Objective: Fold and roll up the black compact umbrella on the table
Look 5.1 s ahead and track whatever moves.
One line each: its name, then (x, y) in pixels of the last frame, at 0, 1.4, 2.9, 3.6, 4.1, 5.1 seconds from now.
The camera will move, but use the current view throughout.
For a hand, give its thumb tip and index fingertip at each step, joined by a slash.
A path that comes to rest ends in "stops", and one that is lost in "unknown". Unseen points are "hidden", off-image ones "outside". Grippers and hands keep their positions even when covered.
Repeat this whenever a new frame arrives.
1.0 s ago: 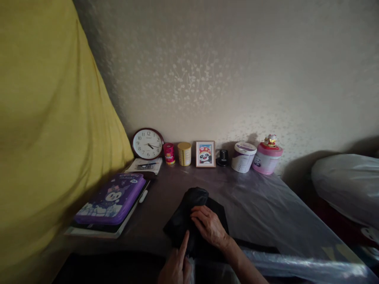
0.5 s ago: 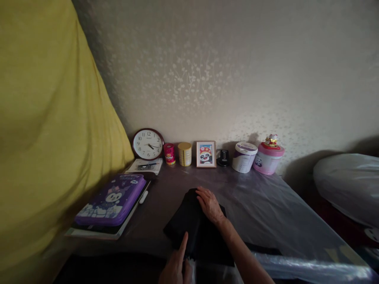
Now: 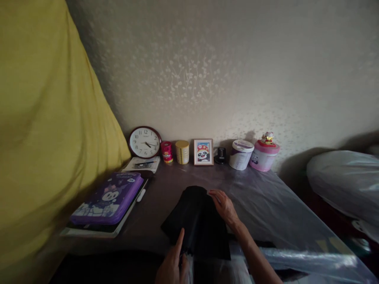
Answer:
right hand: (213, 196)/(208, 194) (208, 215)/(198, 213) (199, 205)/(194, 201) (192, 197)/(189, 194) (198, 198)/(193, 195) (229, 228)/(220, 223)

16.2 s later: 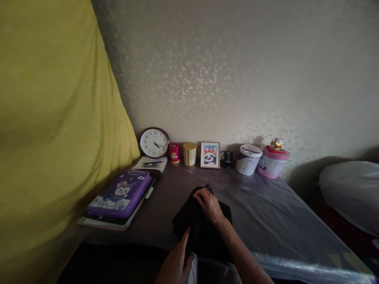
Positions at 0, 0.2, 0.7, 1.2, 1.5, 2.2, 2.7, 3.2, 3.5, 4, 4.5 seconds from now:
left hand: (188, 254)/(188, 231) (188, 254)/(185, 229) (185, 259)/(200, 234) (190, 255)/(198, 234) (189, 260)/(197, 233) (189, 259)/(194, 234) (189, 260)/(192, 234) (189, 259)/(189, 235) (190, 259)/(190, 237) (187, 256)/(187, 235) (188, 255)/(186, 236)
right hand: (195, 195)/(194, 197) (193, 195)/(191, 197) (191, 195)/(191, 197) (193, 194)/(192, 197) (193, 194)/(192, 197) (202, 207)/(197, 205) (210, 190)/(208, 189) (207, 186)/(205, 188) (201, 207)/(197, 204) (220, 192)/(216, 190) (231, 212)/(227, 210)

